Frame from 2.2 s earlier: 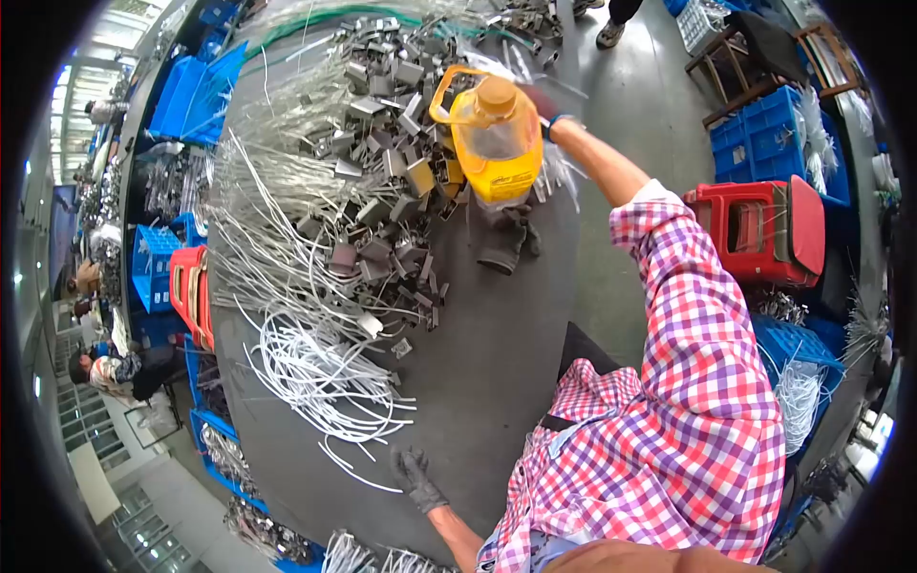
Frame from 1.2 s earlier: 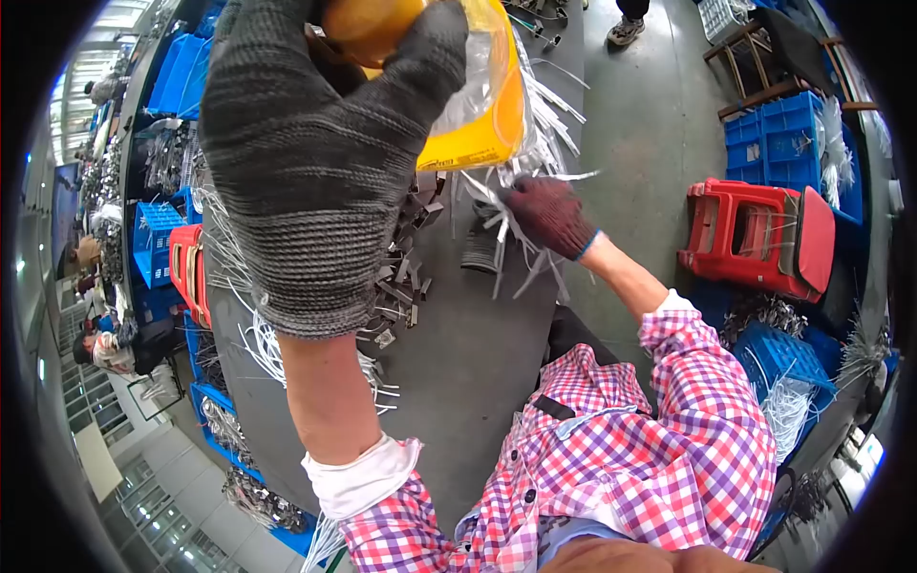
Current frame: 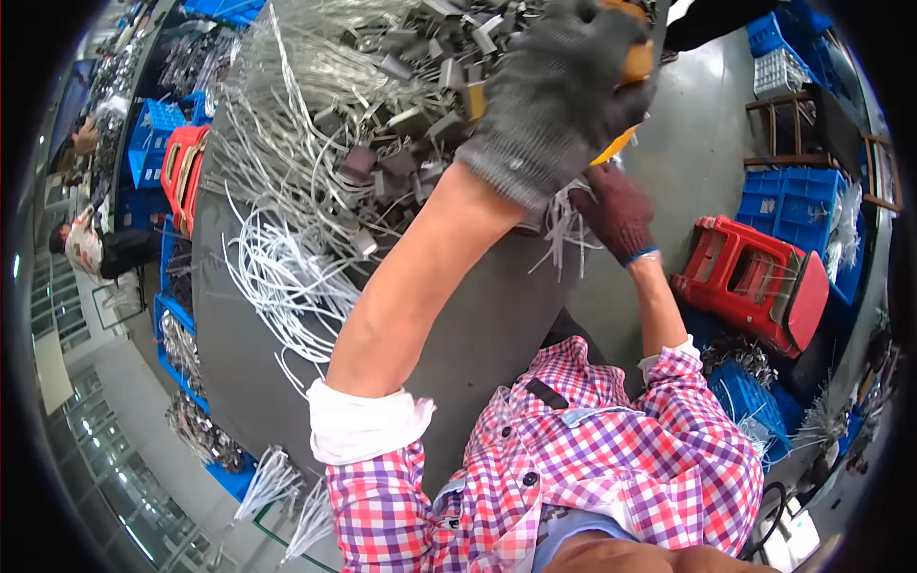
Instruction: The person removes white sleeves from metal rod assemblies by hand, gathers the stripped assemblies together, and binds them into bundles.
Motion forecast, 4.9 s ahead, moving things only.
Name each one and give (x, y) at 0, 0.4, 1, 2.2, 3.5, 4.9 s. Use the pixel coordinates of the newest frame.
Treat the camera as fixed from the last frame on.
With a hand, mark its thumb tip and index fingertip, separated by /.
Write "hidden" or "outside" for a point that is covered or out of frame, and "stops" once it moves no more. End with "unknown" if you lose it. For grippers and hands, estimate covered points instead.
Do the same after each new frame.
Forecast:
yellow plastic bottle: (625, 100) (654, 124) (588, 70) stops
bunch of clear plastic strips: (566, 218) (552, 219) (522, 235) stops
metal rod assembly with white sleeve: hidden hidden hidden (290, 333) (446, 446) (390, 496)
left hand: (643, 91)/(631, 36) (662, 102)/(672, 79) (561, 139)/(565, 89) (304, 450)/(302, 443) (341, 390)/(342, 379) (448, 465)/(449, 461)
right hand: (576, 197)/(583, 175) (572, 207)/(574, 182) (581, 196)/(588, 182) (369, 319)/(371, 299) (622, 438)/(608, 431) (488, 485)/(472, 451)

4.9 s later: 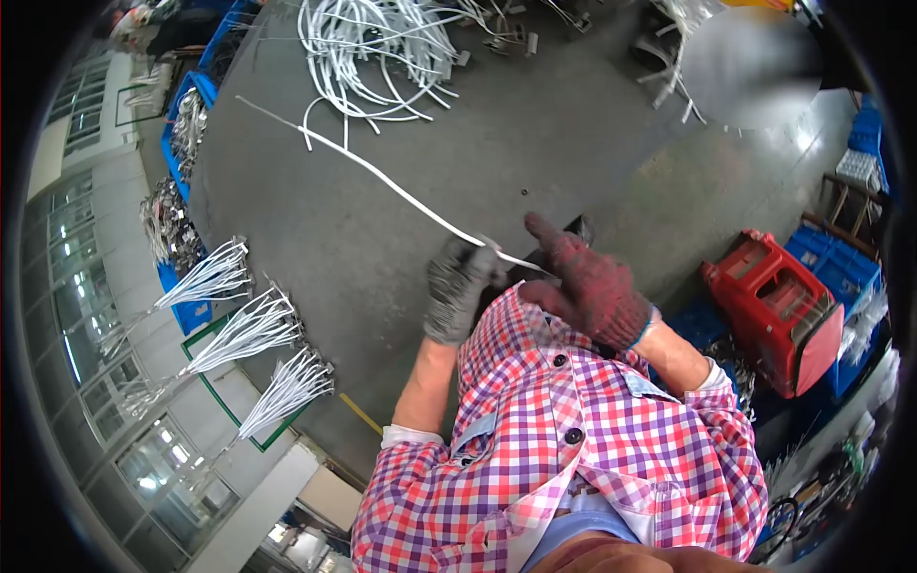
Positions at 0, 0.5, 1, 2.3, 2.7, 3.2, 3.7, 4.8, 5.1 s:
metal rod assembly with white sleeve: (408, 198) (340, 177) (366, 98) (298, 129) (281, 153) (274, 160) (289, 173) stops
metal rod assembly with white sleeve: hidden hidden (390, 93) (317, 131) (297, 131) (279, 147) (295, 165) stops
metal rod assembly with white sleeve: hidden hidden hidden (328, 122) (308, 124) (289, 131) (301, 157) stops
metal rod assembly with white sleeve: hidden hidden hidden hidden hidden hidden (510, 38) (573, 180) (564, 157)
left hand: (484, 244)/(485, 244) (373, 191)/(378, 186) (393, 88)/(409, 88) (352, 156)/(362, 154) (319, 189)/(328, 183) (323, 167)/(304, 156) (367, 122)/(375, 120) (437, 56)/(442, 58) (596, 189)/(596, 187)
right hand: (534, 291)/(539, 220) (447, 74)/(451, 46) (435, 135)/(435, 110) (374, 192)/(366, 164) (394, 112)/(404, 115) (559, 20)/outside (578, 172)/(581, 123) (655, 347)/(660, 321) (640, 308)/(638, 274)

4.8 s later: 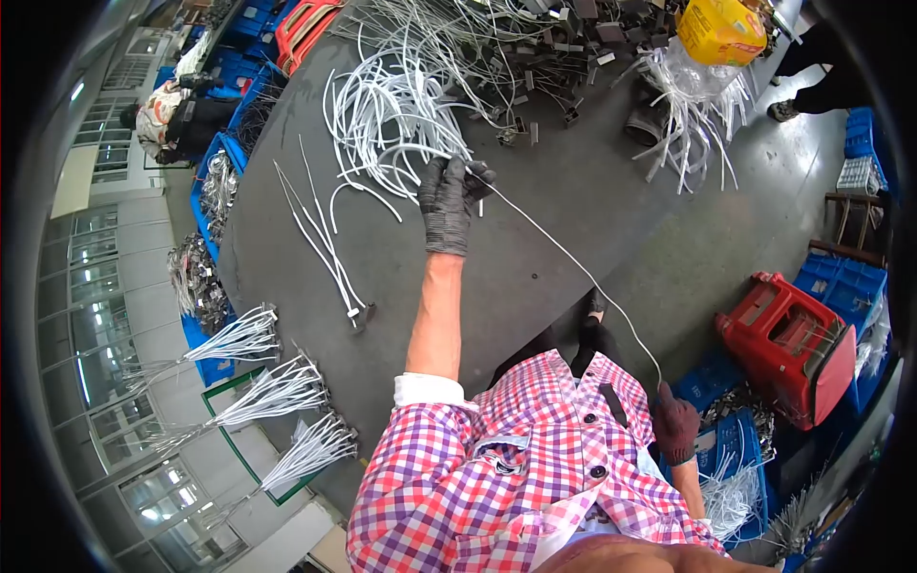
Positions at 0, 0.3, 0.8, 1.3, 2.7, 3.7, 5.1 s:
metal rod assembly with white sleeve: (576, 264) (558, 242) (474, 249) (418, 285) (350, 258) stops
metal rod assembly with white sleeve: hidden hidden hidden hidden (516, 117) (540, 191) (556, 266)
left hand: (451, 159)/(455, 159) (594, 274)/(594, 271) (562, 299)/(566, 301) (467, 290)/(481, 296) (501, 140)/(499, 128) (525, 210)/(538, 218) (432, 172)/(440, 170)
right hand: (660, 406)/(663, 382) (640, 375)/(636, 344) (615, 311)/(609, 274) (533, 299)/(521, 268) (550, 222)/(564, 169) (584, 315)/(584, 287) (678, 415)/(678, 397)

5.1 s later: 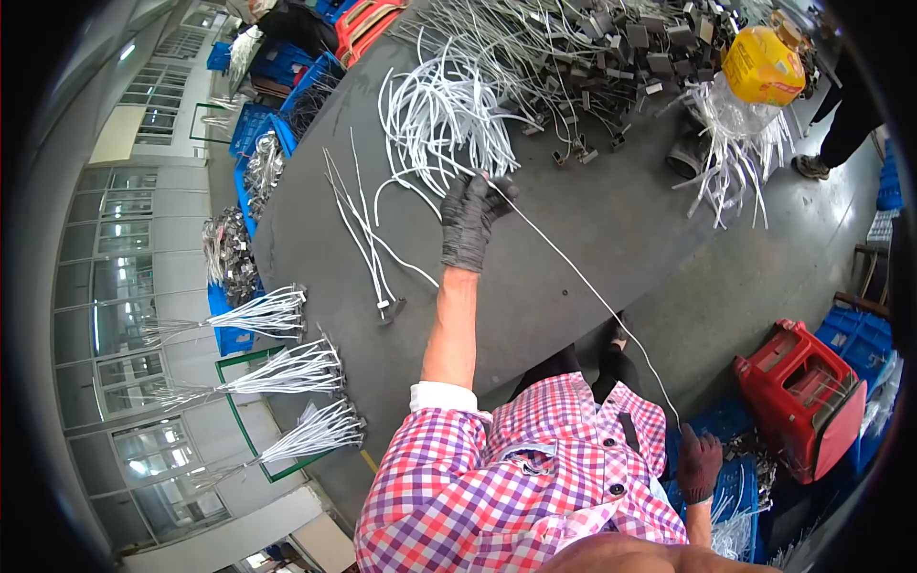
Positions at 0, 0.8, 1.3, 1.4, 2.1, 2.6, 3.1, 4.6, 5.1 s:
metal rod assembly with white sleeve: (587, 284) (494, 259) (394, 232) (383, 235) (389, 264) stops
metal rod assembly with white sleeve: hidden hidden hidden hidden (591, 206) (602, 287) (606, 278) (543, 229) (534, 255)
left hand: (481, 178)/(489, 178) (562, 322)/(567, 323) (460, 283)/(468, 289) (428, 281)/(416, 278) (536, 229)/(538, 230) (531, 184)/(533, 182) (511, 154)/(513, 155) (609, 314)/(614, 306) (585, 334)/(590, 334)
right hand: (684, 447)/(686, 429) (599, 350)/(597, 316) (515, 243)/(533, 191) (559, 154)/(586, 116) (631, 341)/(635, 340) (656, 436)/(663, 421) (665, 437)/(670, 428) (636, 365)/(635, 358) (612, 371)/(618, 361)

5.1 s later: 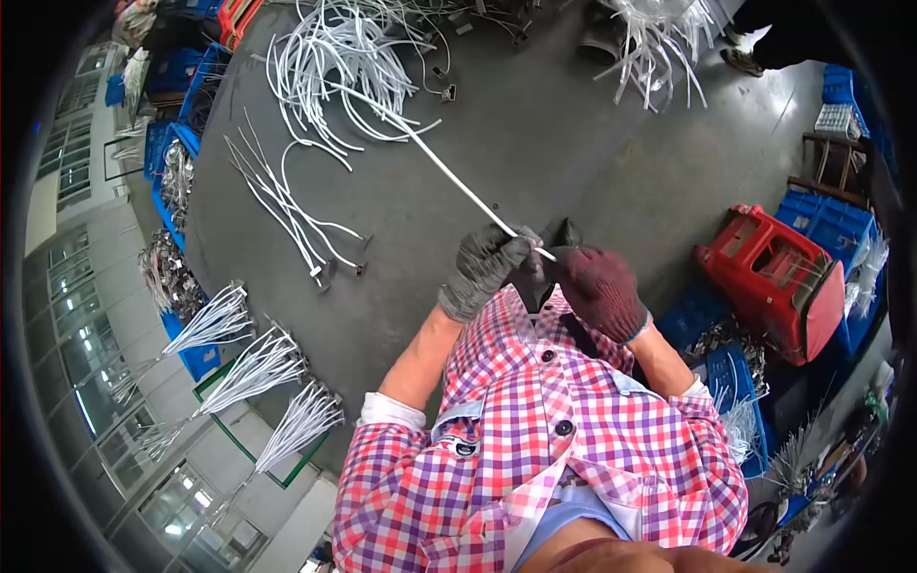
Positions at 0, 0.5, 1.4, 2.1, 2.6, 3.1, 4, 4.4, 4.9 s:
metal rod assembly with white sleeve: (451, 175) (386, 191) (294, 219) stops
metal rod assembly with white sleeve: hidden hidden (410, 69) (502, 164) (481, 221) (471, 226) (463, 204) (422, 202) (409, 215)
left hand: (521, 242)/(527, 241) (466, 235)/(473, 237) (437, 75)/(457, 75) (432, 155)/(430, 138) (408, 172)/(409, 168) (285, 173)/(285, 165) (500, 230)/(505, 228) (485, 240)/(488, 241) (499, 261)/(505, 260)
right hand: (564, 277)/(567, 265) (511, 252)/(501, 209) (480, 172)/(483, 151) (616, 321)/(619, 307) (626, 321)/(630, 307) (641, 324)/(638, 305) (627, 334)/(624, 317) (596, 312)/(591, 294) (542, 291)/(537, 277)

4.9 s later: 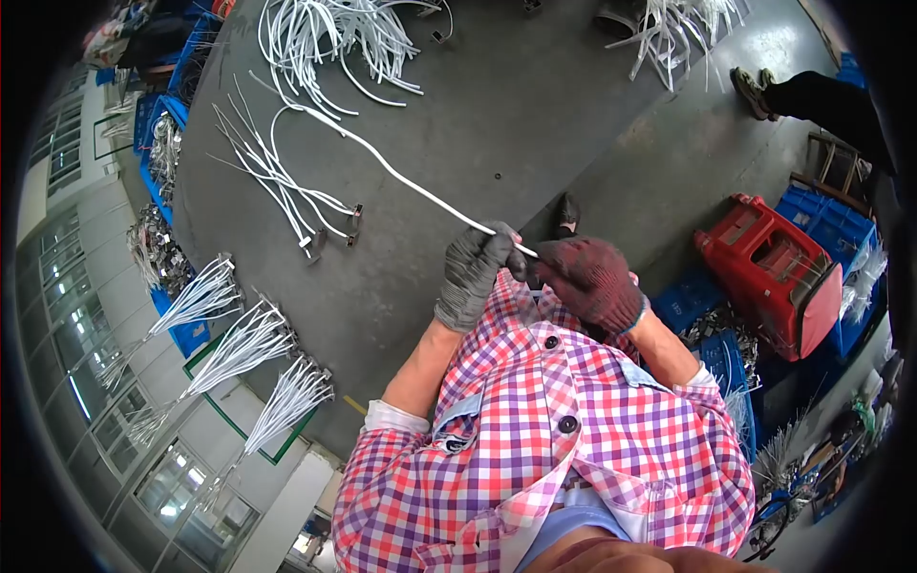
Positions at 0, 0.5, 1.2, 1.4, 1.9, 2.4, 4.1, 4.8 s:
metal rod assembly with white sleeve: (408, 182) (357, 182) (305, 191) (300, 194) (305, 187) stops
metal rod assembly with white sleeve: hidden hidden hidden hidden outside (506, 132) (489, 161) (436, 180)
left hand: (505, 235)/(511, 235) (456, 224)/(465, 228) (389, 207)/(401, 210) (332, 196)/(346, 199) (361, 147)/(370, 135) (444, 82)/(447, 85) (522, 198)/(526, 192) (536, 208)/(531, 209)
right hand: (549, 270)/(544, 254) (516, 251)/(507, 205) (440, 220)/(430, 176) (439, 68)/(463, 41) (467, 66)/(466, 50) (614, 283)/(613, 269) (649, 311)/(647, 288) (589, 247)/(576, 196)

